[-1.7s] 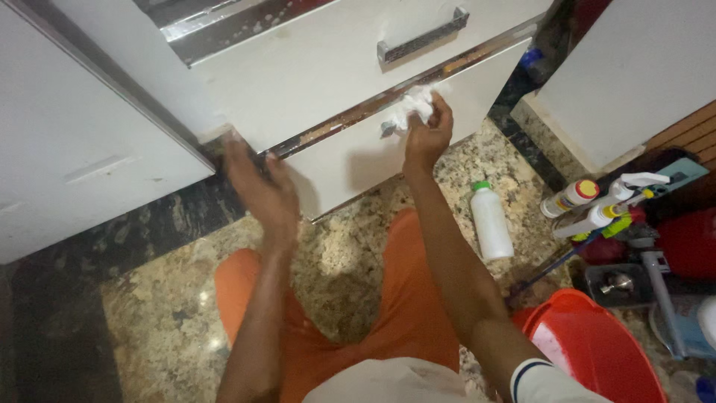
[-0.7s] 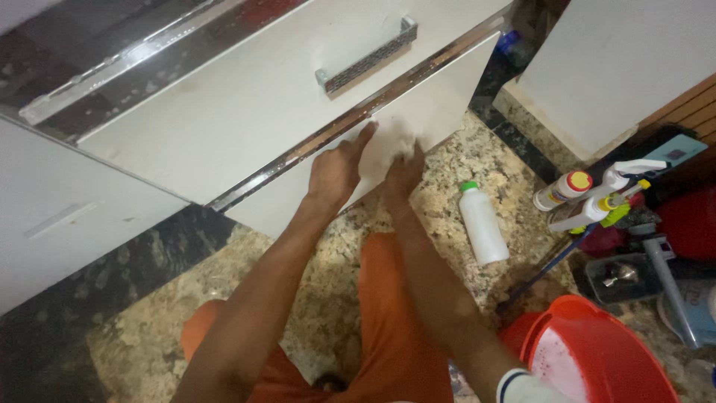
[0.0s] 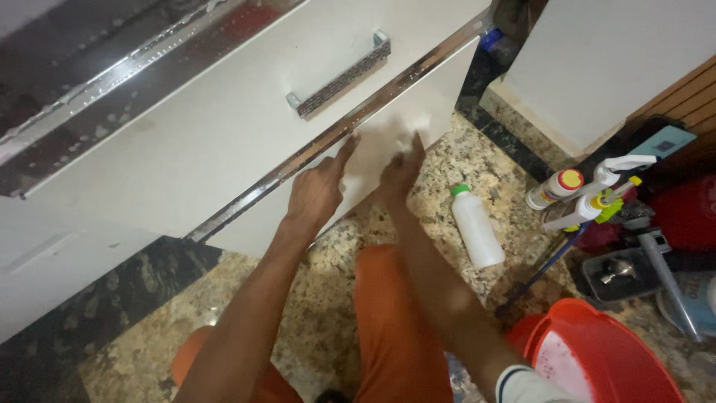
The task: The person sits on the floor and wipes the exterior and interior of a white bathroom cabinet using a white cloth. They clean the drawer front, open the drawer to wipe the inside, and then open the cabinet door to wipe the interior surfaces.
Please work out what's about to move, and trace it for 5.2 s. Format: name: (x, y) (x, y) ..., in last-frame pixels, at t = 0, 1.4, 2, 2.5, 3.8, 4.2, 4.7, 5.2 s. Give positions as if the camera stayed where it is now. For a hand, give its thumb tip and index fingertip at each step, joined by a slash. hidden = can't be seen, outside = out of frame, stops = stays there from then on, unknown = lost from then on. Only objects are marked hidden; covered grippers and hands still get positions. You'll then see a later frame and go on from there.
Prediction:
white cloth: (407, 139) (377, 116) (422, 79) (472, 47) (257, 258) (265, 285) (245, 288) (243, 284)
left hand: (329, 182)/(351, 135) (335, 185)/(354, 139) (331, 192)/(353, 145) (337, 227)/(329, 185) (200, 264)/(182, 245) (227, 285)/(210, 270) (208, 317)/(213, 309) (218, 311)/(208, 304)
right hand: (394, 148)/(407, 124) (393, 140)/(401, 113) (424, 97)/(432, 73) (470, 61)/(484, 31) (260, 270)/(257, 240) (270, 281)/(259, 261) (272, 258)/(259, 253) (264, 279)/(261, 248)

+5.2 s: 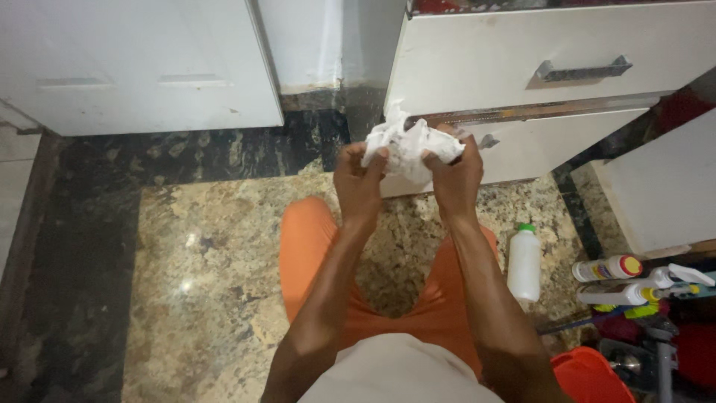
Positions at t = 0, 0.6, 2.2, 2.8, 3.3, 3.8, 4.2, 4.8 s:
white cloth: (409, 146) (393, 153) (399, 106) (410, 62) (427, 36) outside outside outside
left hand: (384, 152)/(374, 145) (378, 177)/(352, 157) (397, 129)/(399, 128) (407, 84)/(399, 68) (371, 140)/(368, 130) (449, 51)/(447, 18) (478, 6)/outside outside
right hand: (425, 152)/(438, 129) (418, 151)/(416, 130) unknown

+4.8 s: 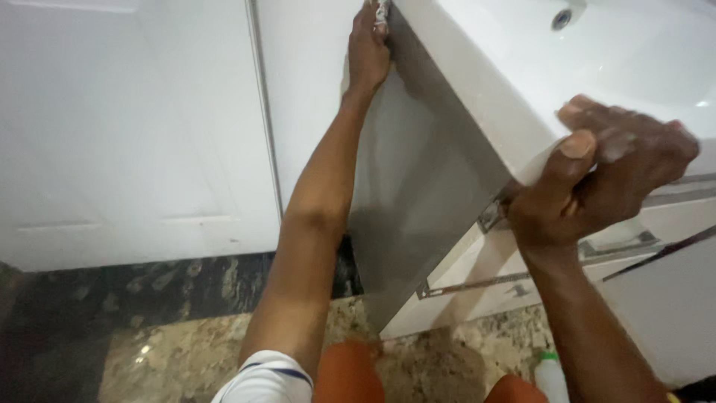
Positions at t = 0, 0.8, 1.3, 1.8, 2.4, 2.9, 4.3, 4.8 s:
white cloth: (381, 13) (460, 178) (388, 67) (380, 102) (390, 116) (357, 232) (346, 185) (352, 230)
left hand: (377, 28)/(373, 3) (446, 203)/(458, 176) (392, 89)/(379, 59) (376, 131)/(380, 106) (393, 153)/(395, 129) (351, 196)/(353, 177) (345, 193)/(344, 177) (357, 236)/(354, 221)
right hand: (583, 136)/(567, 125) (595, 132)/(583, 113) (588, 126)/(572, 114) (591, 137)/(573, 124) (558, 130)/(570, 109) (553, 136)/(591, 103) unknown

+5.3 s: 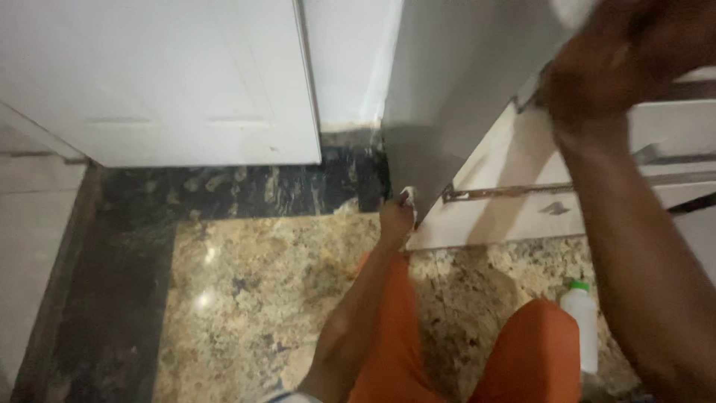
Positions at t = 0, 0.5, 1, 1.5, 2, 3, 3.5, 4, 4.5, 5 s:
white cloth: (408, 201) (435, 149) (467, 118) (654, 109) (595, 70) outside outside (632, 146) (624, 151) (627, 167)
white drawer with metal bar handle: (638, 146) (638, 146) (638, 146) (638, 146) (638, 146) (638, 146) (638, 146) (638, 146) (645, 150) (661, 169)
left hand: (408, 203)/(407, 190) (448, 177)/(450, 142) (483, 153)/(494, 119) (488, 157)/(475, 115) (466, 141)/(447, 99) (457, 132)/(440, 92) (468, 132)/(447, 93) (463, 139)/(441, 98) (472, 157)/(442, 112) (465, 177)/(435, 135)
right hand: (622, 22)/outside (576, 56)/(570, 19) (531, 136)/(548, 83) (627, 128)/(670, 103) (586, 88)/(628, 69) outside outside (619, 163)/(646, 132) (610, 168)/(629, 134) (612, 183)/(630, 150)

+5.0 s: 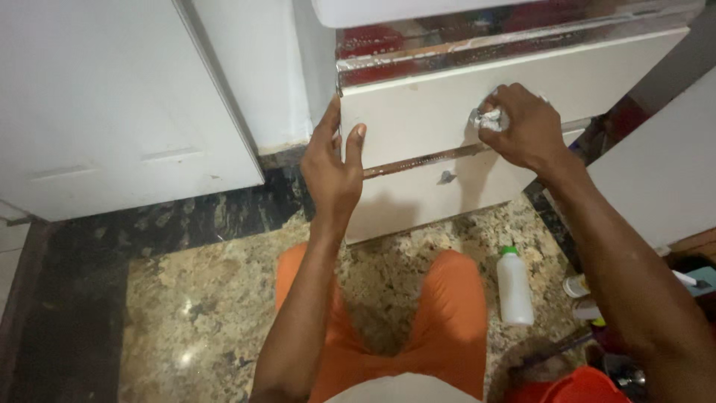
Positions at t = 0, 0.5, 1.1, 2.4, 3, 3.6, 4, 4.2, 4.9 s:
white cloth: (490, 119) (488, 120) (493, 134) (571, 138) (567, 130) (563, 123) (522, 117) (447, 126) (453, 183)
white drawer with metal bar handle: (492, 103) (490, 110) (498, 121) (530, 184) (557, 204) stops
left hand: (361, 126)/(335, 97) (361, 125)/(334, 97) (356, 127)/(337, 117) (391, 199)/(375, 187) (393, 227)/(395, 224) (437, 160)/(429, 159) (438, 156)/(433, 158) (437, 156)/(433, 158) (432, 155)/(432, 153)
right hand: (482, 132)/(491, 105) (478, 133)/(488, 111) (482, 147)/(494, 124) (585, 160)/(577, 136) outside (582, 119)/(570, 95) (535, 118)/(517, 91) (492, 136)/(478, 103) (492, 191)/(484, 188)

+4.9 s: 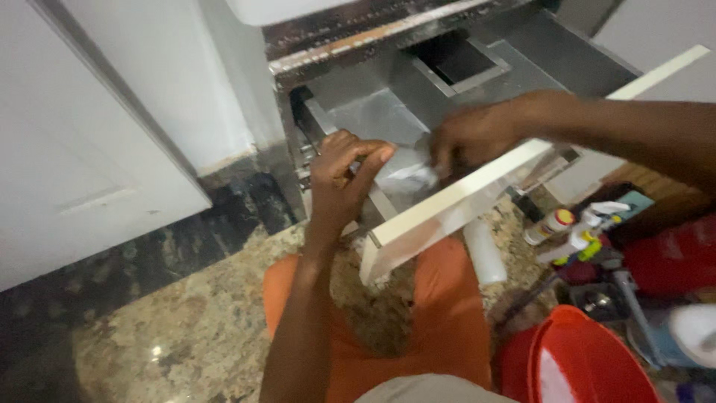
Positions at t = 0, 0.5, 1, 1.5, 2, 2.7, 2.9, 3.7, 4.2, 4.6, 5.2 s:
white cloth: (416, 174) (516, 115) (508, 54) (562, 106) (497, 146) (509, 127) (492, 98) (434, 118) (434, 92) (473, 88) (494, 69)
left hand: (388, 155)/(388, 152) (394, 148)/(394, 149) (402, 146)/(400, 146) (403, 137)/(401, 136) (407, 139)/(405, 139) (409, 138)/(407, 136) (407, 140)/(406, 138) (409, 140)/(406, 136) (407, 137)/(403, 134) (406, 132)/(402, 128) (404, 131)/(402, 129)
right hand: (458, 175)/(449, 173) (536, 120)/(518, 93) (525, 84)/(519, 65) (583, 100)/(570, 104) (551, 133)/(530, 136) (525, 120)/(508, 93) (504, 85)/(488, 55) (462, 107)/(451, 103) (455, 128)/(444, 122) (514, 68)/(490, 64) (504, 25)/(493, 18)

